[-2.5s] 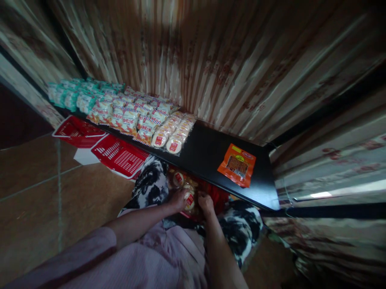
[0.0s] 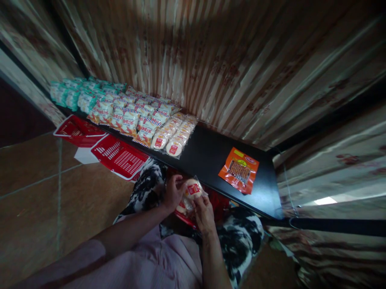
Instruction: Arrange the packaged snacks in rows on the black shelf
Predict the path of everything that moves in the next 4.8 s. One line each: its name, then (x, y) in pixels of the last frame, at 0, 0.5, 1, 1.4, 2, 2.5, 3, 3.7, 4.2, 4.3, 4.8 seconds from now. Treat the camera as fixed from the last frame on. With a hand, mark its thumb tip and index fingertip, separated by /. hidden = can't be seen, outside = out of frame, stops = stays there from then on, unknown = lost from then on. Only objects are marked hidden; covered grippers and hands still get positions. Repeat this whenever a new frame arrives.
round rice cracker pack with red label: (193, 190) (195, 191) (201, 191) (204, 187) (197, 180) (191, 171) (196, 168) (201, 159) (201, 151) (202, 150) (205, 144)
left hand: (185, 184)/(182, 178) (190, 181)/(191, 173) (194, 179)/(192, 170) (186, 183)/(186, 178) (195, 178)/(198, 176) (190, 170)/(192, 170) (191, 165)/(195, 162) (195, 155)/(198, 154) (196, 151)/(199, 148) (197, 151)/(199, 148) (201, 148)/(203, 146)
right hand: (196, 194)/(197, 191) (199, 195)/(196, 191) (201, 196)/(200, 191) (204, 193)/(206, 190) (198, 191)/(200, 185) (187, 190)/(194, 178) (196, 177)/(198, 172) (204, 164)/(204, 164) (204, 154)/(203, 158) (205, 153)/(204, 156) (208, 149)/(207, 151)

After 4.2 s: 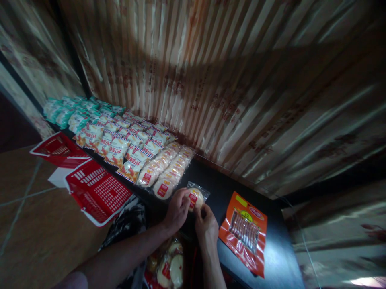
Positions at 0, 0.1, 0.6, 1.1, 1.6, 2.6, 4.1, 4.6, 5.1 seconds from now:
round rice cracker pack with red label: (195, 197) (195, 195) (199, 188) (200, 183) (202, 176) (202, 166) (200, 160) stops
left hand: (188, 198)/(191, 193) (189, 197)/(192, 192) (194, 194)/(197, 190) (197, 189)/(199, 185) (199, 182)/(200, 180) (203, 173)/(204, 171) (203, 166)/(203, 163) (203, 167)/(204, 163) (203, 175)/(204, 176)
right hand: (198, 203)/(196, 205) (199, 201)/(197, 202) (203, 194)/(202, 194) (205, 189)/(203, 189) (207, 183)/(206, 183) (206, 171)/(207, 171) (205, 167)/(206, 164) (205, 168)/(205, 164) (205, 176)/(205, 171)

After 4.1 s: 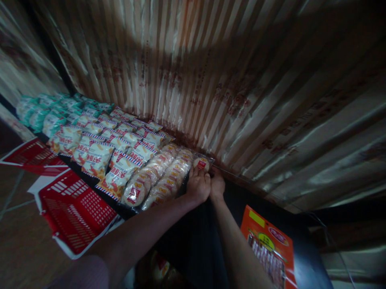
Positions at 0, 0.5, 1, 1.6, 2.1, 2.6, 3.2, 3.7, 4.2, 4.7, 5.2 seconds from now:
left hand: (206, 174)/(206, 169) (206, 175)/(207, 170) (206, 187)/(208, 186) (199, 241)/(203, 232) outside outside outside outside unknown
right hand: (208, 174)/(209, 169) (209, 176)/(208, 170) (209, 187)/(209, 180) (203, 242)/(200, 226) outside outside outside outside outside outside outside

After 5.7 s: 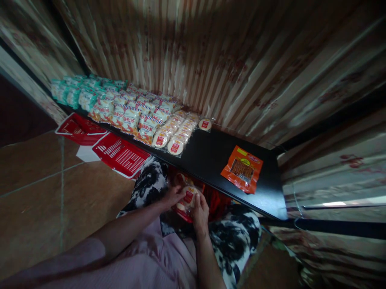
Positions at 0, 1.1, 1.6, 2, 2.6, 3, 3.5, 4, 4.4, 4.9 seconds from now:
round rice cracker pack with red label: (189, 196) (197, 187) (200, 173) (202, 164) (204, 151) (207, 143) (208, 135) (207, 130) stops
left hand: (186, 193)/(187, 191) (191, 182)/(190, 182) (193, 171)/(193, 169) (194, 165)/(196, 159) (196, 155)/(198, 146) (201, 145)/(201, 139) (204, 137)/(203, 132) stops
right hand: (198, 195)/(193, 190) (205, 190)/(202, 186) (205, 178)/(206, 175) (207, 168)/(208, 166) (207, 155)/(209, 154) (210, 146)/(212, 146) (210, 138)/(213, 138) (210, 133)/(213, 132) stops

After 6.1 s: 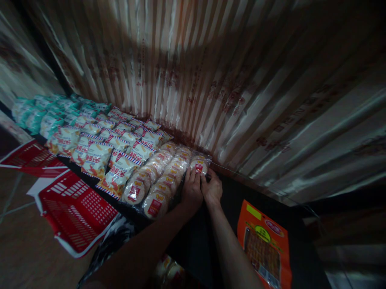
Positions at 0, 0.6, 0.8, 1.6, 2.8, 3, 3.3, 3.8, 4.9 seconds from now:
round rice cracker pack with red label: hidden hidden hidden hidden hidden hidden (155, 271) (157, 282) outside
left hand: (200, 181)/(201, 172) (202, 185)/(205, 178) (204, 192)/(206, 184) (194, 278)/(199, 268) (155, 268)/(157, 252) (157, 272)/(159, 265) (151, 280)/(153, 266) unknown
right hand: (203, 174)/(207, 169) (205, 180)/(209, 173) (207, 186)/(207, 179) (194, 266)/(186, 246) (165, 277)/(168, 255) (166, 282)/(167, 260) (168, 287)/(167, 264) outside/(171, 277) outside

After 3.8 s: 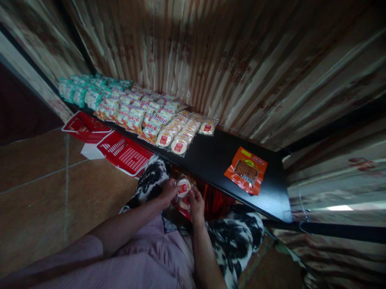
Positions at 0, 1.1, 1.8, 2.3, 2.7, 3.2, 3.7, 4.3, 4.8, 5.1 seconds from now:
round rice cracker pack with red label: (183, 188) (189, 185) (192, 183) (195, 179) (200, 176) (202, 172) (204, 167) (207, 163) (208, 156) (206, 152)
right hand: (191, 191)/(191, 188) (200, 187)/(203, 185) (201, 187)/(205, 183) (200, 186)/(204, 180) (206, 181)/(206, 178) (209, 175)/(208, 173) (210, 170)/(210, 169) (209, 167)/(211, 166) (210, 160)/(212, 160) (210, 157)/(212, 156)

